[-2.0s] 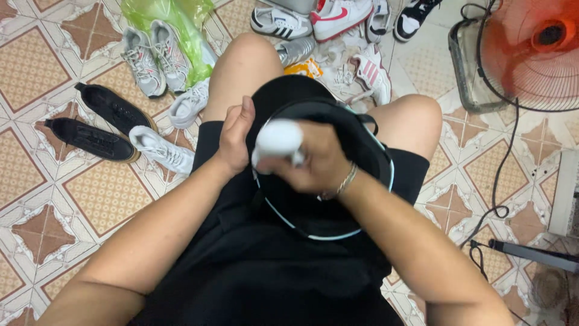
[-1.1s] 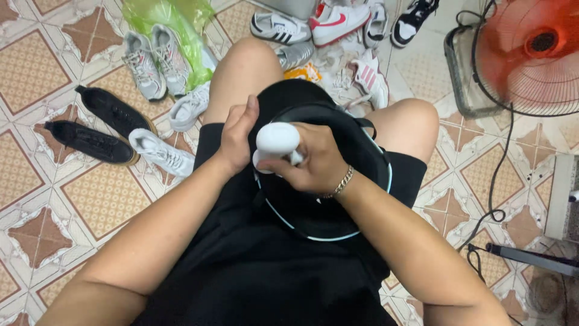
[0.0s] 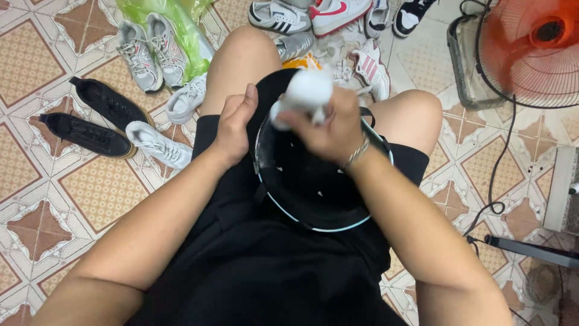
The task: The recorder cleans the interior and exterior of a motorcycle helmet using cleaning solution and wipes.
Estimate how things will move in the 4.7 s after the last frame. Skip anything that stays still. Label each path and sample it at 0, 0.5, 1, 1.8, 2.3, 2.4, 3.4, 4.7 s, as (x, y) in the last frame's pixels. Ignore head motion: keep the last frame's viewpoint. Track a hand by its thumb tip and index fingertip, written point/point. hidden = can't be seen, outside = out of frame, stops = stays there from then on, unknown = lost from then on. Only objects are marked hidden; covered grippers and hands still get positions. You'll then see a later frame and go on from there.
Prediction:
white cleaner bottle with brush head: (304, 97) (306, 89) (281, 125) (323, 75) (322, 70) (315, 74) (313, 86) (313, 83)
right hand: (277, 121)/(284, 105) (280, 124)/(289, 105) (276, 121)/(286, 103) (295, 92)/(309, 89) (291, 98)/(305, 81) (292, 90)/(306, 81) (300, 91)/(313, 82) (308, 89)/(322, 74)

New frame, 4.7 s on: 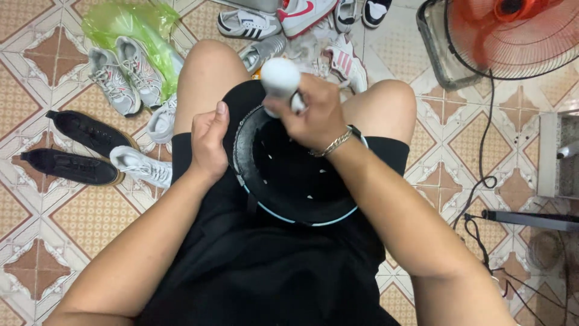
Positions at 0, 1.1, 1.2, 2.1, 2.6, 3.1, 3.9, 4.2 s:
white cleaner bottle with brush head: (280, 84) (337, 82) (326, 89) (352, 80) (358, 91) (305, 97) (318, 84) (315, 84)
left hand: (221, 102)/(220, 138) (227, 103)/(221, 136) (229, 104)/(234, 130) (235, 146)/(240, 104) (235, 147)/(235, 108) (231, 141)/(242, 116) (235, 143)/(246, 106) (233, 142)/(245, 104)
right hand: (276, 91)/(289, 73) (314, 86)/(326, 71) (306, 98)/(320, 86) (320, 98)/(330, 83) (325, 100)/(334, 87) (286, 104)/(295, 90) (287, 107)/(296, 94) (285, 109)/(293, 96)

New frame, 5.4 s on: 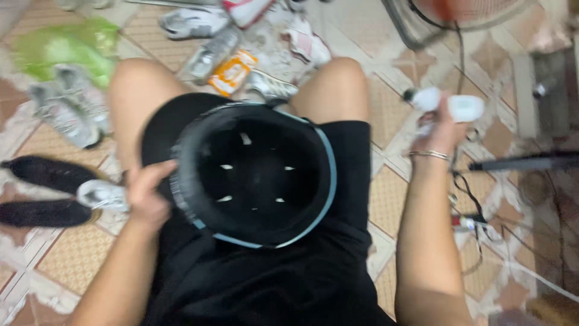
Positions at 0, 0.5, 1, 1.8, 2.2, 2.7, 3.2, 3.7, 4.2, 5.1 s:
black helmet with light blue trim: (244, 170) (227, 178) (208, 188) (142, 259) (142, 259) (142, 259) (153, 253) (148, 260) (153, 263) (156, 254)
white wet wipe: hidden (343, 170) (378, 109) (240, 183) (220, 227) (269, 108) (199, 134) (191, 230) (255, 156) (212, 136)
right hand: (436, 96)/(438, 97) (334, 171)/(340, 173) (376, 121)/(381, 94) (284, 155)/(283, 129) (248, 240)/(236, 188) (280, 102)/(287, 102) (218, 146)/(193, 134) (212, 221)/(178, 237) (271, 142)/(256, 124) (218, 143)/(207, 128)

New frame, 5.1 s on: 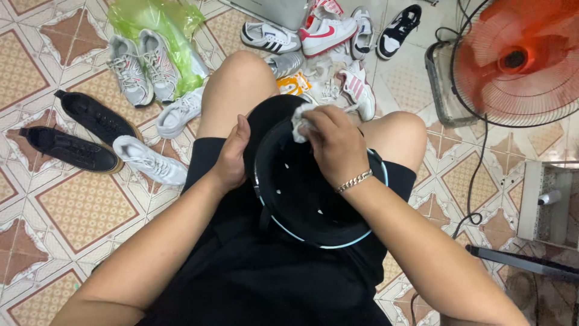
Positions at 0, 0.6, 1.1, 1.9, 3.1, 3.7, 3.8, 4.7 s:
white wet wipe: (304, 122) (280, 132) (271, 144) (274, 213) (314, 128) (275, 147) (299, 127) (268, 163)
left hand: (242, 114)/(278, 106) (237, 116)/(273, 110) (241, 116)/(275, 110) (245, 116)/(279, 113) (254, 184)/(252, 142) (253, 190)/(259, 132) (254, 191)/(259, 131) (252, 183)/(252, 126)
right hand: (305, 130)/(304, 114) (294, 158)/(274, 149) (287, 164)/(266, 158) (294, 227)/(279, 232) (317, 132)/(321, 117) (289, 145)/(286, 136) (299, 135)/(296, 126) (287, 162)/(276, 159)

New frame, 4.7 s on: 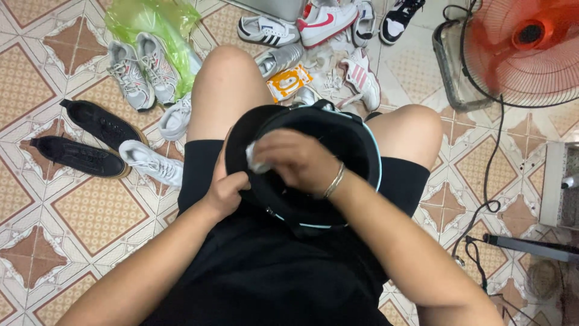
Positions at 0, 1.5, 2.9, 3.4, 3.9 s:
white wet wipe: (257, 157) (254, 166) (320, 148) (323, 135) (293, 157)
left hand: (244, 178)/(242, 121) (246, 174)/(242, 119) (242, 180)/(247, 123) (238, 173)/(210, 108) (281, 160)/(284, 138)
right hand: (276, 155)/(264, 153) (278, 157)/(261, 152) (335, 145)/(326, 132) (329, 147)/(344, 114) (319, 176)/(348, 122)

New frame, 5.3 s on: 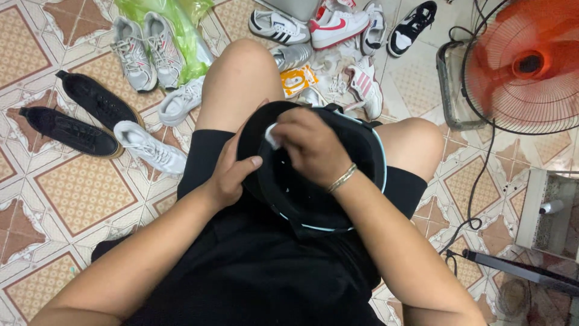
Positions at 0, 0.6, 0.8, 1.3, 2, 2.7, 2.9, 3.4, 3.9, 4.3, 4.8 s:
black helmet with light blue trim: (310, 168) (310, 171) (309, 174) (313, 172) (312, 170) (306, 171) (307, 172) (307, 170) (315, 176) stops
white wet wipe: (272, 136) (270, 141) (292, 125) (263, 170) (296, 206) (346, 159) (323, 138) (319, 130) (308, 132) (314, 138) (342, 134)
left hand: (259, 164)/(265, 109) (248, 173)/(263, 108) (247, 174)/(263, 112) (251, 171)/(260, 120) (242, 178)/(260, 120) (245, 156)/(258, 107) (251, 159)/(264, 116) (253, 162)/(265, 120) (257, 193)/(268, 127) (260, 198)/(271, 131) (260, 204)/(273, 133)
right hand: (290, 134)/(283, 126) (291, 138)/(281, 132) (293, 137)/(286, 133) (284, 163)/(268, 158) (297, 205)/(289, 202) (364, 149)/(347, 139) (331, 142)/(321, 126) (329, 135)/(318, 112) (316, 131)/(313, 117) (326, 134)/(325, 122) (341, 137)/(343, 117)

